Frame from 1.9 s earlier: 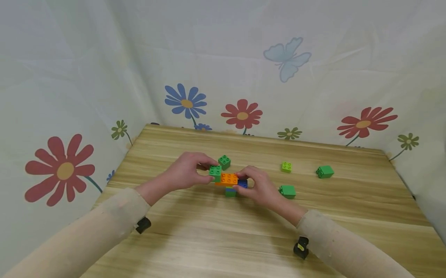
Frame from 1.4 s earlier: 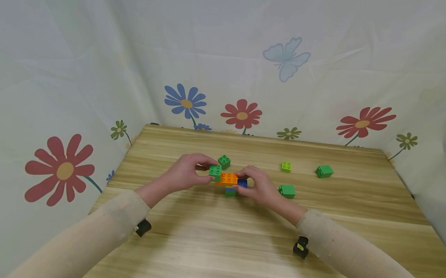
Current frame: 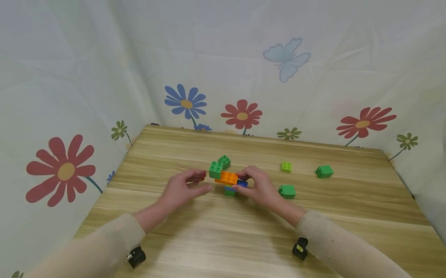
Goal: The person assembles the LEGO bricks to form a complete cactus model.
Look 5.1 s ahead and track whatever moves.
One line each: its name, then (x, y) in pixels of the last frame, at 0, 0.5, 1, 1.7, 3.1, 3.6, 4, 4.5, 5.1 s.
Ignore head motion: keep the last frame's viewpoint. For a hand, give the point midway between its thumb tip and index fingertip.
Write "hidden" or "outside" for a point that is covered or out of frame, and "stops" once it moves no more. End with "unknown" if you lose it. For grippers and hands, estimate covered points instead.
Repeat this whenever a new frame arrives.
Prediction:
tall green LEGO brick: (216, 169) (216, 169) (216, 168) (216, 169) (221, 163) (221, 161) stops
left hand: (205, 179) (215, 193) (224, 193) (226, 192) (226, 188) stops
right hand: (230, 182) (230, 182) (230, 181) (240, 176) (252, 176) (253, 175) (254, 175) (256, 175) (259, 174)

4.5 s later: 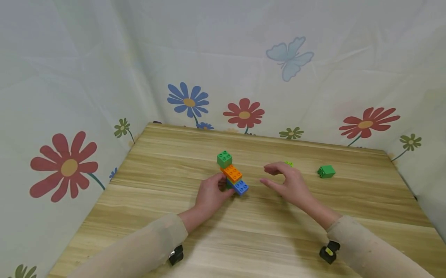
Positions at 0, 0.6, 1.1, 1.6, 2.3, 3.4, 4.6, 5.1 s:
right hand: (258, 174) (261, 173) (262, 173) (262, 174) (270, 173) (287, 171) (284, 163) (283, 163)

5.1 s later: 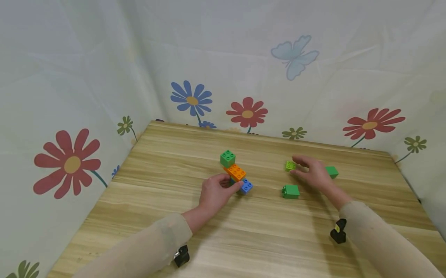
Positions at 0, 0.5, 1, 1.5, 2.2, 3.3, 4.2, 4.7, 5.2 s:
small lime LEGO brick: (291, 165) (290, 167) (281, 166) (269, 172) (255, 182) (251, 184) stops
right hand: (286, 163) (285, 166) (276, 166) (262, 172) (250, 182) (246, 187) stops

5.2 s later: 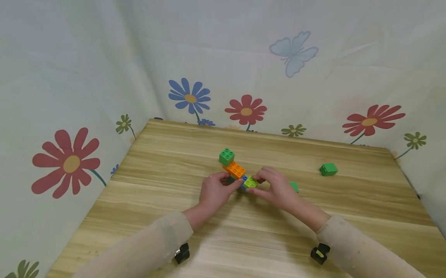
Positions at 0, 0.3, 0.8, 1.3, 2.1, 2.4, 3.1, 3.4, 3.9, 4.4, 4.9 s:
orange, blue and green LEGO cactus assembly: (236, 174) (236, 174) (236, 174) (236, 174) (236, 174) (237, 174) (242, 173) (245, 172) stops
tall green LEGO brick: (226, 156) (226, 156) (226, 157) (226, 157) (226, 157) (227, 156) (234, 155) (237, 154) stops
small lime LEGO brick: (251, 183) (250, 182) (251, 182) (251, 183) (251, 183) (251, 183) (256, 183) stops
tall green LEGO brick: (295, 187) (295, 187) (295, 187) (295, 187) (295, 187) (295, 187) (289, 191) (286, 189) (273, 173) (262, 169) (257, 171)
left hand: (235, 178) (234, 178) (234, 179) (234, 179) (234, 179) (235, 178) (240, 177) (241, 176) stops
right hand: (246, 186) (245, 186) (244, 185) (251, 184) (280, 185) (280, 186) (279, 188) (278, 185) (273, 170) (267, 168) (262, 171)

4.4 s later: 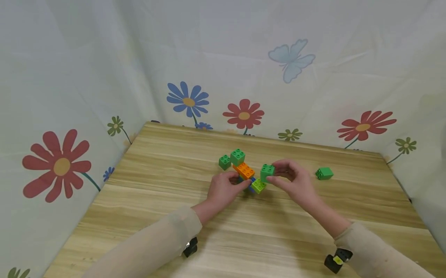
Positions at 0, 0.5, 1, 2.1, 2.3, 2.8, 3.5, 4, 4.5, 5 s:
tall green LEGO brick: (268, 172) (264, 175) (262, 178) stops
right hand: (265, 172) (260, 174) (258, 178) (258, 183) (257, 183) (258, 184) (257, 183) (267, 179) (293, 172) (310, 164)

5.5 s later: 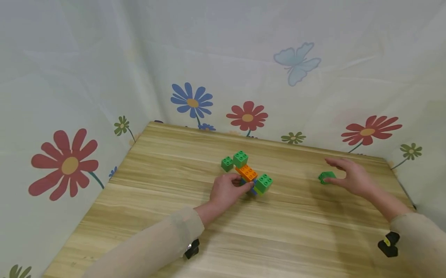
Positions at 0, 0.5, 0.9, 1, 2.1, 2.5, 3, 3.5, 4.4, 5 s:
tall green LEGO brick: (327, 177) (327, 177) (328, 177) (328, 178) (305, 175) (294, 175) (289, 178) stops
right hand: (317, 170) (316, 173) (316, 177) (316, 177) (296, 173) (288, 173) (282, 175) stops

